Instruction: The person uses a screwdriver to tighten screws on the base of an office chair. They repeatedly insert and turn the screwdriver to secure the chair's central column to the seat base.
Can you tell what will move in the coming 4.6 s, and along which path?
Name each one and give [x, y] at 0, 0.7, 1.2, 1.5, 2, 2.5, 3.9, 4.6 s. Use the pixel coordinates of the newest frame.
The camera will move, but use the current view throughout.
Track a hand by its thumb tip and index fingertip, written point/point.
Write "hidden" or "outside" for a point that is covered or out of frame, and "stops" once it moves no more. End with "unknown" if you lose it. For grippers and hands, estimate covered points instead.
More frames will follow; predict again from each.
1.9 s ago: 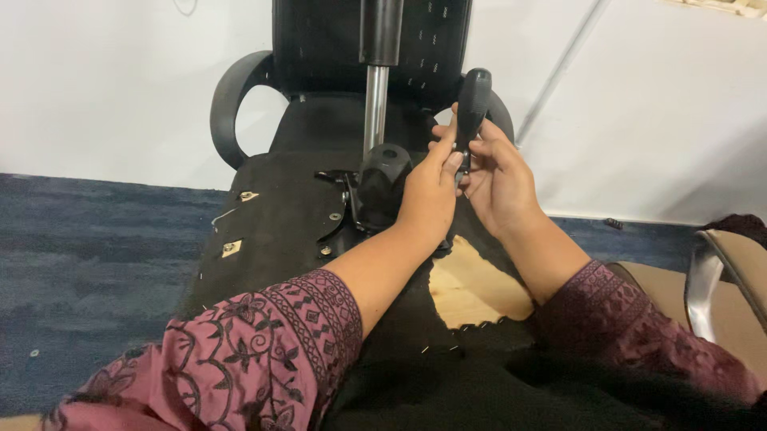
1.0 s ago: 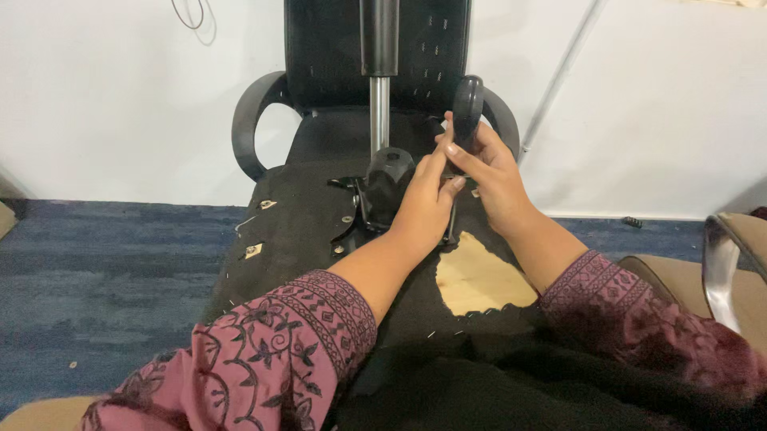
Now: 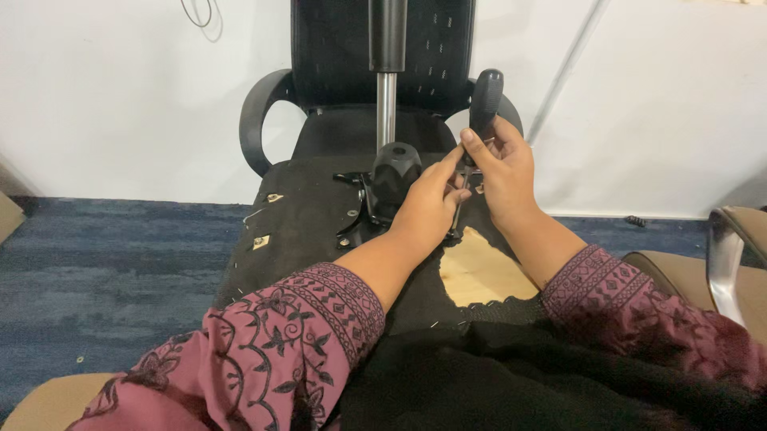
right hand: [467, 133]/[466, 127] [464, 138]/[476, 125] [480, 134]/[464, 127] [459, 144]/[464, 132] [457, 143]/[468, 123] [477, 141]/[478, 124] [465, 140]/[477, 119] [473, 137]/[476, 113]

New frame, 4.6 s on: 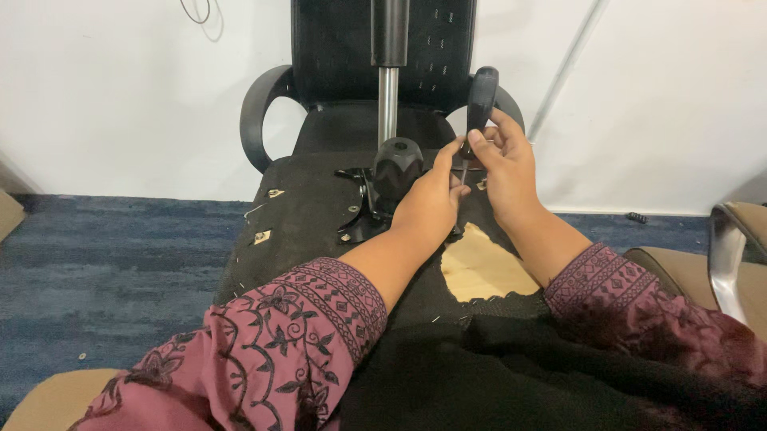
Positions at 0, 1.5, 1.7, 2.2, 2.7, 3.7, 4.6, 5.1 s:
black-handled screwdriver: [473, 133] [491, 130] [490, 133] stops
left hand: [463, 192]/[459, 138] [460, 228]/[463, 215] [465, 232]/[463, 208] [466, 231]/[457, 212] [465, 231]/[459, 214] [469, 229]/[453, 218] [456, 225]/[460, 223] [461, 228]/[457, 218]
right hand: [474, 132]/[477, 108] [494, 129]/[507, 103] [493, 129]/[508, 102] [493, 130]/[507, 103] [491, 131]/[505, 102] stops

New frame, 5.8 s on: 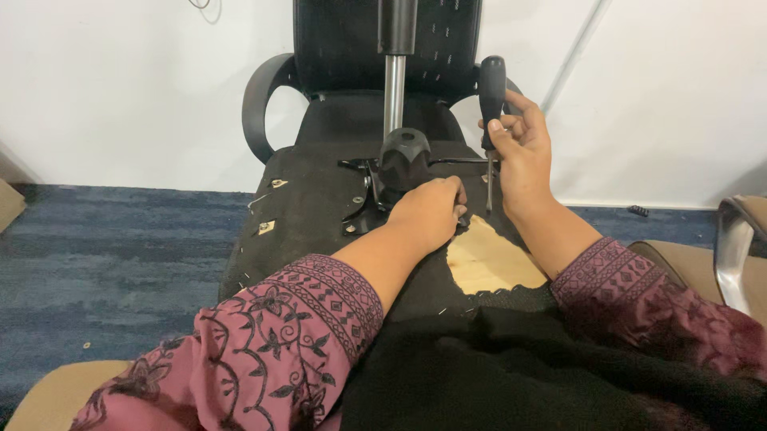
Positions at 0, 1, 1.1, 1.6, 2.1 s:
black-handled screwdriver: [490, 126] [487, 124] [479, 117] [331, 107] [303, 131]
left hand: [462, 208]/[457, 200] [454, 206]/[451, 203] [440, 201]/[437, 197] [342, 170]/[327, 165] [328, 199]/[324, 187]
right hand: [491, 126]/[500, 95] [494, 117]/[529, 88] [486, 109]/[527, 75] [329, 116]/[347, 33] [298, 132]/[275, 46]

